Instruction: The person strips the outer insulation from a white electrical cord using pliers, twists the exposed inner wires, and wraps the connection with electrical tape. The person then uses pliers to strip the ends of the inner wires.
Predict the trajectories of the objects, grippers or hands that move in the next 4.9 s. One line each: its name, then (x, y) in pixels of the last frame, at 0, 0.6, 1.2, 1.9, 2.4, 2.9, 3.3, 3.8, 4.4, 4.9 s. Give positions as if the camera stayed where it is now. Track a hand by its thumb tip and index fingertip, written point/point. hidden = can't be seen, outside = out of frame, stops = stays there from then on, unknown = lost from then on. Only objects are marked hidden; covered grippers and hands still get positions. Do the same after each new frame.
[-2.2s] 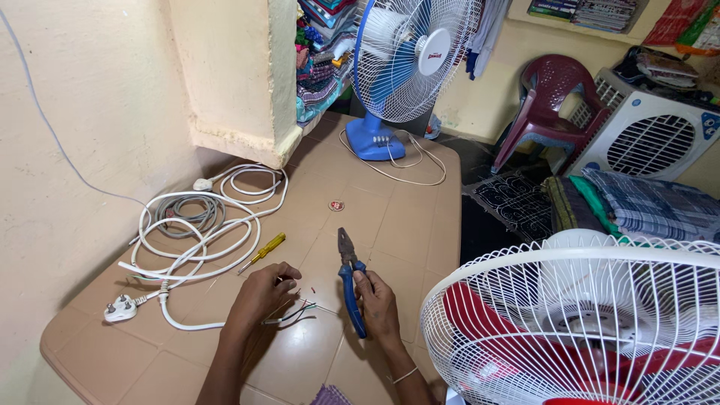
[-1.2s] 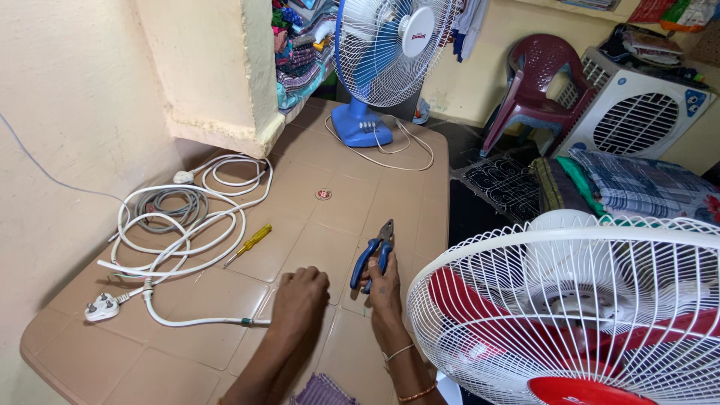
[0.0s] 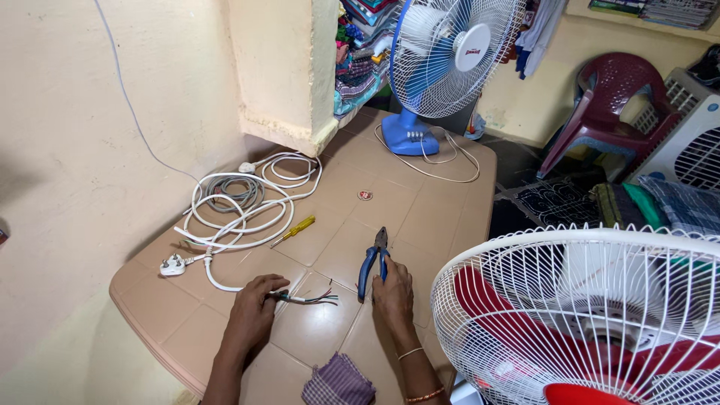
left hand: (272, 299)/(285, 284) (271, 296)/(278, 287) (297, 292)/(302, 291) (301, 294)/(307, 291) (302, 298)/(308, 293) (299, 296)/(303, 293) (296, 293)/(298, 292) (299, 300)/(300, 291) stops
right hand: (376, 276)/(388, 257) (319, 303)/(317, 293) (325, 275)/(320, 263) (321, 285)/(319, 279) (318, 286)/(319, 285) (331, 275)/(328, 276) (322, 285)/(315, 279) (316, 289)/(312, 286) (315, 289)/(310, 286) (319, 285)/(317, 286)

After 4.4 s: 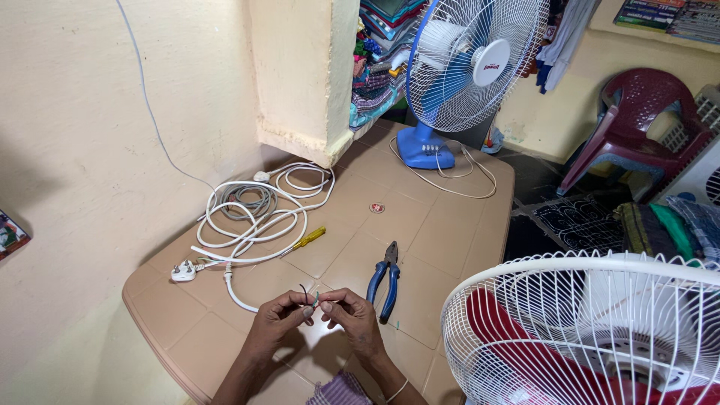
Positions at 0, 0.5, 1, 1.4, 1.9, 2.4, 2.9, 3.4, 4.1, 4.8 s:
left hand: (308, 311)/(314, 303) (305, 313)/(315, 306) (309, 312)/(317, 304) (300, 319)/(313, 300) (308, 311)/(316, 308) (294, 297)/(303, 295) (298, 298)/(307, 297) (293, 296)/(307, 295) (298, 297)/(307, 298) (306, 305)/(311, 305)
right hand: (325, 303)/(320, 300) (328, 300)/(326, 300) (323, 301)/(319, 300) (341, 288)/(333, 288) (340, 290)/(332, 289) (362, 279)/(345, 276) (313, 317)/(315, 309) (324, 317)/(316, 304) (320, 310)/(314, 316) (313, 339)/(315, 339)

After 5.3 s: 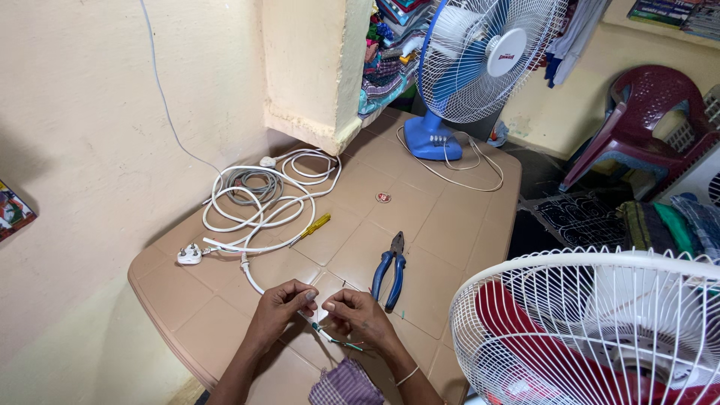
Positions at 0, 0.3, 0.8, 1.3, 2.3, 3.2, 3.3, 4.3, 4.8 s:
left hand: (310, 293)/(316, 295) (310, 292)/(314, 295) (314, 302)/(320, 298) (319, 305)/(321, 306) (319, 304)/(312, 306) (312, 292)/(300, 295) (308, 288)/(299, 294) (318, 301)/(315, 285) (279, 288)/(275, 276)
right hand: (327, 303)/(326, 308) (318, 334)/(318, 328) (325, 317)/(326, 319) (330, 303)/(332, 310) (335, 320)/(335, 321) (334, 311)/(333, 314) (335, 304)/(333, 309) (340, 283)/(335, 295) (296, 312)/(280, 304)

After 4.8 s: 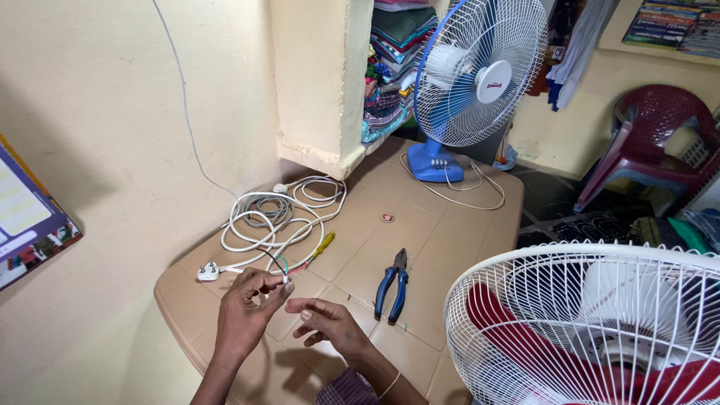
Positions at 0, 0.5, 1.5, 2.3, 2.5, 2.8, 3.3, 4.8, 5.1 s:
white electrical cord with plug: (264, 268) (266, 272) (269, 295) stops
left hand: (288, 290)/(285, 280) (284, 301)/(283, 296) (306, 317)/(314, 322) (274, 328)/(279, 324) (280, 331)/(283, 324) (281, 330)/(284, 324) (292, 332)/(297, 328) (273, 335)/(278, 332) (268, 336)/(275, 333)
right hand: (304, 313)/(290, 307) (300, 309)/(297, 307) (328, 298)/(323, 274) (301, 323)/(303, 317) (309, 310)/(307, 311) (337, 285)/(327, 278) (304, 335)/(308, 330) (310, 347)/(296, 321) (324, 309)/(318, 308)

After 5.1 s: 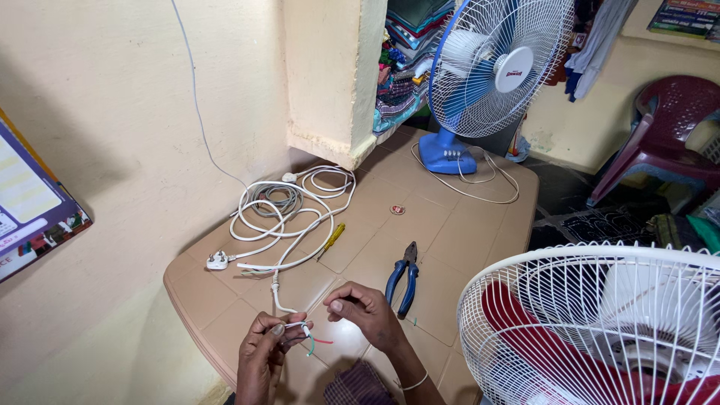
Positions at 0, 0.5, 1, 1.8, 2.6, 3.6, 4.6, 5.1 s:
white electrical cord with plug: (274, 286) (275, 284) (270, 283) (271, 279) (270, 279) (272, 285) (274, 284) (291, 285)
left hand: (276, 327)/(283, 325) (280, 332)/(286, 327) (285, 331)/(290, 329) (290, 330)/(297, 329) (301, 343)/(293, 341) (312, 301)/(322, 290) (313, 302)/(313, 285) (335, 287)/(345, 286)
right hand: (333, 303)/(327, 302) (313, 350)/(292, 310) (319, 332)/(319, 328) (321, 342)/(313, 331) (315, 311)/(316, 318) (328, 300)/(327, 302) (338, 289)/(335, 291) (356, 282)/(356, 282)

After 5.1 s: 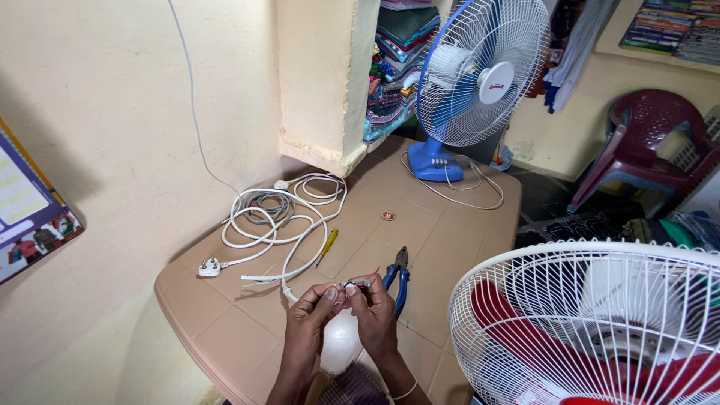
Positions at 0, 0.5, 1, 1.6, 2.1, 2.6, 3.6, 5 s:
white electrical cord with plug: (287, 290) (315, 296) (305, 291) (307, 272) (308, 276) (314, 305) (312, 303) (263, 287)
left hand: (330, 292)/(340, 291) (373, 296)/(377, 285) (353, 288)/(358, 283) (325, 291)/(331, 285) (336, 294)/(339, 288) (374, 299)/(379, 288) (372, 300)/(374, 290) (322, 348)/(323, 345)
right hand: (351, 286)/(350, 287) (382, 303)/(389, 292) (390, 304)/(384, 293) (340, 294)/(339, 261) (353, 287)/(355, 281) (386, 303)/(391, 295) (372, 306)/(383, 308) (333, 345)/(326, 332)

